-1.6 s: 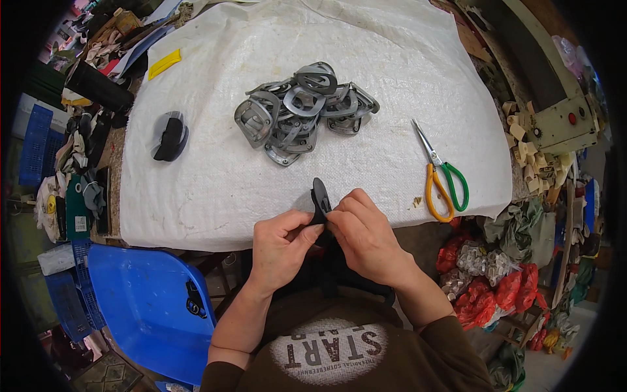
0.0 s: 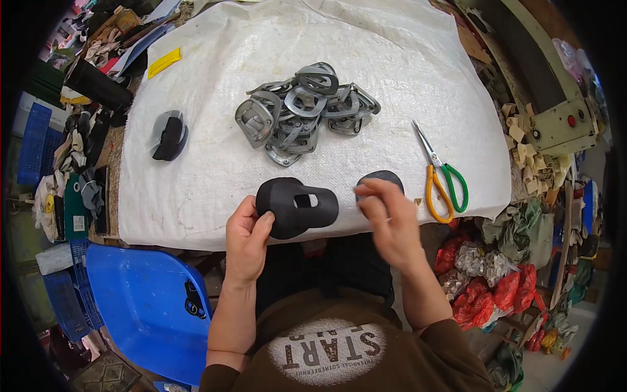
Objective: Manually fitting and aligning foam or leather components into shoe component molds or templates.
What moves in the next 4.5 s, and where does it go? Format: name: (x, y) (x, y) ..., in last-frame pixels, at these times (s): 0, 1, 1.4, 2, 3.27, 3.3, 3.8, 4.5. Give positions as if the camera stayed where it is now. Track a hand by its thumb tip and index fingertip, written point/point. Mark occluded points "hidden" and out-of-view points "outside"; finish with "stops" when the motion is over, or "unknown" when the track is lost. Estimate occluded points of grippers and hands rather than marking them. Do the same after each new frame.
black fabric pad with hole: (284, 208) (310, 215) (323, 204) (335, 210) (324, 221) (314, 216) (337, 214) (322, 213)
black fabric pad with hole: (282, 208) (309, 215) (323, 204) (335, 210) (323, 221) (314, 216) (338, 215) (322, 213)
translucent backing film: hidden (311, 216) (321, 204) (337, 210) (410, 263) (423, 258) hidden hidden
left hand: (272, 212)/(277, 205) (287, 228)/(290, 223) (288, 222)/(300, 201) (318, 229)/(328, 200) (296, 216)/(306, 226) (292, 212)/(306, 222) (321, 220)/(323, 222) (320, 232)/(322, 227)
right hand: (356, 206)/(361, 187) (346, 203)/(349, 171) (339, 215)/(351, 194) (328, 235)/(335, 232) (420, 264)/(416, 259) (435, 261)/(430, 258) (375, 248)/(386, 238) (329, 235)/(334, 224)

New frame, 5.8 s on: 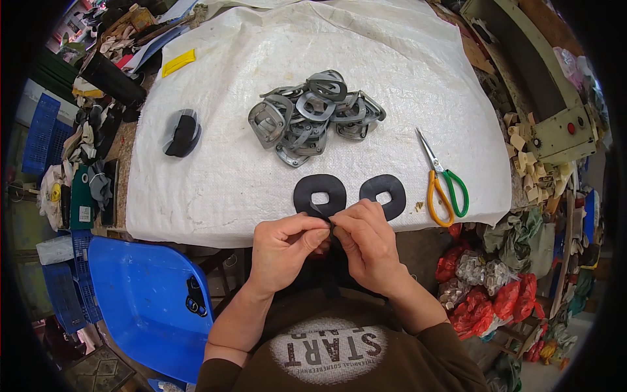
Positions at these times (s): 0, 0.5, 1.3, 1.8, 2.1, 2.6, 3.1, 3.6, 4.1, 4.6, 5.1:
black fabric pad with hole: (383, 197) (383, 197) (383, 197) (383, 197) (383, 197) (383, 197) (371, 193) (376, 188) stops
black fabric pad with hole: (322, 216) (321, 216) (346, 208) (294, 199) (258, 208) (263, 203) stops
black fabric pad with hole: (322, 216) (321, 216) (323, 212) (231, 208) (224, 199) (215, 196) stops
gray metal buckle frame: (371, 107) (371, 107) (371, 107) (371, 107) (371, 107) (371, 107) (371, 107) (371, 107) (400, 104) (401, 165) (381, 215)
left hand: (325, 230)/(327, 228) (324, 232)/(327, 230) (296, 217)/(297, 220) (206, 212)/(203, 211) (222, 216)/(220, 202) (216, 219)/(223, 199) (322, 237)/(331, 215) (315, 232)/(326, 213) (355, 239)/(366, 211) (354, 221)/(364, 196) (350, 211)/(362, 206)
right hand: (338, 233)/(336, 222) (338, 236)/(336, 223) (369, 206)/(364, 198) (297, 203)/(299, 189) (277, 226)/(273, 212) (323, 214)/(312, 196) (361, 214)/(363, 194) (394, 170)/(404, 149) (405, 100)/(399, 105) (422, 159)/(410, 156) (396, 235)/(389, 211)

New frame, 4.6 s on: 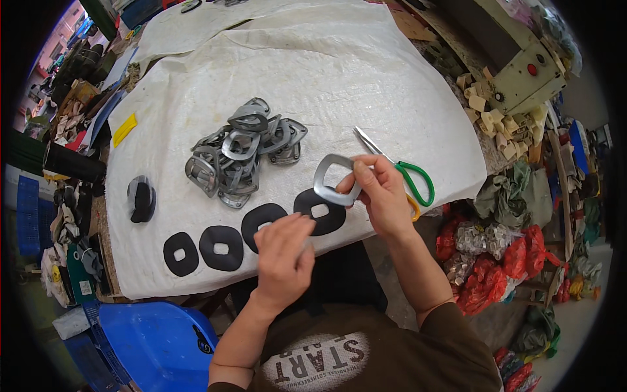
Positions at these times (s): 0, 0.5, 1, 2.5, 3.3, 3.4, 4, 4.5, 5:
gray metal buckle frame: (337, 179) (323, 239) (323, 249) (321, 211) stops
left hand: (307, 246)/(308, 221) (296, 240)/(304, 233) stops
right hand: (359, 165)/(349, 164) (342, 256)/(331, 232) (338, 279)/(325, 237) (332, 235)/(324, 198) (332, 234)/(324, 198) stops

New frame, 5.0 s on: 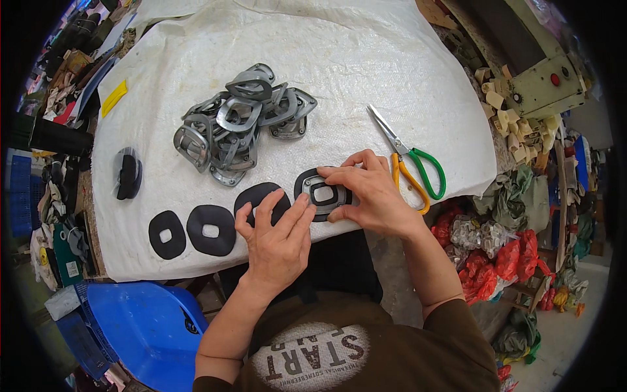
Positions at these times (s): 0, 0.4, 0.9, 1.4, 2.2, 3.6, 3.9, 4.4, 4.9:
black fabric pad with hole: (323, 194) (323, 217) (297, 251) (293, 253) (317, 232) (319, 250) (327, 257) (313, 249) (315, 250)
gray metal buckle frame: (324, 194) (327, 219) (302, 249) (299, 252) (320, 231) (320, 251) (326, 257) (313, 249) (315, 251)
left hand: (302, 229)/(309, 210) (284, 240)/(277, 209) (283, 247)/(292, 243) (281, 248)/(289, 243) (306, 226)/(309, 234) (302, 242)/(311, 245) (306, 249)/(317, 252) (297, 245)/(302, 247) (298, 250)/(301, 254)
right hand: (337, 219)/(327, 177) (337, 246)/(342, 213) (332, 248)/(334, 209) (329, 242)/(322, 217) (342, 217)/(339, 195) (353, 224)/(323, 206) (360, 222)/(321, 213) (332, 254)/(327, 206) (327, 252)/(329, 216)

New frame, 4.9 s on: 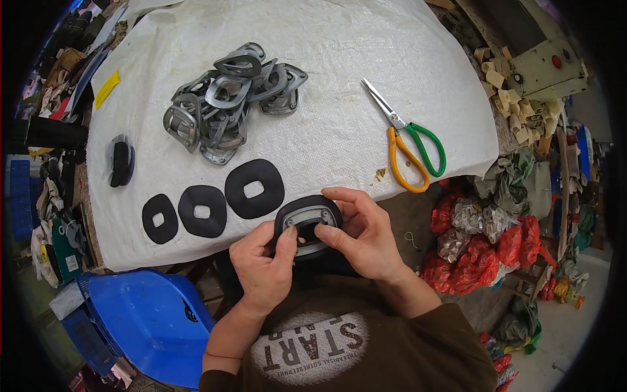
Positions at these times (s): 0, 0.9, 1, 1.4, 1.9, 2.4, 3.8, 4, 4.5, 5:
black fabric pad with hole: (308, 227) (314, 230) (315, 230) (318, 226) (322, 223) (322, 224) (327, 222) (324, 225) (324, 232) (326, 225)
gray metal buckle frame: (309, 230) (315, 233) (315, 233) (319, 229) (323, 227) (323, 227) (327, 224) (325, 228) (325, 234) (327, 228)
left hand: (291, 229)/(295, 233) (297, 232)/(298, 239) (297, 232)/(299, 240) (301, 228)/(301, 239) (306, 229)/(304, 233) (308, 228)/(310, 230) (304, 224)/(319, 215) (301, 222)/(322, 223) (296, 222)/(308, 248) (301, 237)/(320, 222)
right hand: (321, 231)/(324, 193) (323, 227)/(333, 192) (323, 226)/(334, 191) (326, 216)/(332, 180) (323, 225)/(328, 187) (323, 224)/(329, 191) (339, 212)/(342, 180) (335, 217)/(341, 183) (336, 221)/(346, 179) (336, 219)/(348, 167)

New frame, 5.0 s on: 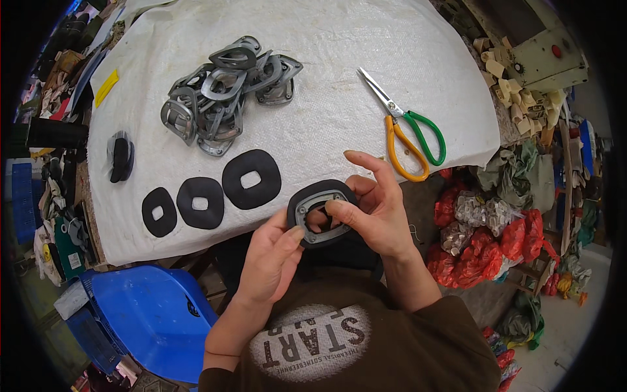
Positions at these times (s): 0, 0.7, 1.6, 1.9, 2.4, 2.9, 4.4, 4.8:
black fabric pad with hole: (322, 214) (315, 214) (290, 208) (279, 209) (284, 214) (290, 219) (293, 220) (300, 221)
gray metal buckle frame: (323, 217) (316, 217) (291, 209) (281, 211) (285, 217) (290, 221) (294, 223) (301, 224)
scissors with yellow and green handles: (396, 112) (396, 112) (396, 111) (400, 114) (384, 216) (374, 220) (384, 218) (378, 225)
left hand: (297, 226)/(316, 211) (303, 218)/(313, 212) (275, 207)/(284, 200) (264, 206)/(274, 203) (272, 215)/(271, 220) (279, 222)/(276, 222) (282, 222)/(279, 219) (293, 225)/(289, 220)
right hand: (332, 207)/(344, 155) (347, 194)/(331, 163) (425, 150)/(421, 121) (426, 148)/(424, 111) (422, 228)/(394, 177) (414, 231)/(391, 187) (432, 220)/(399, 185) (427, 233)/(393, 195)

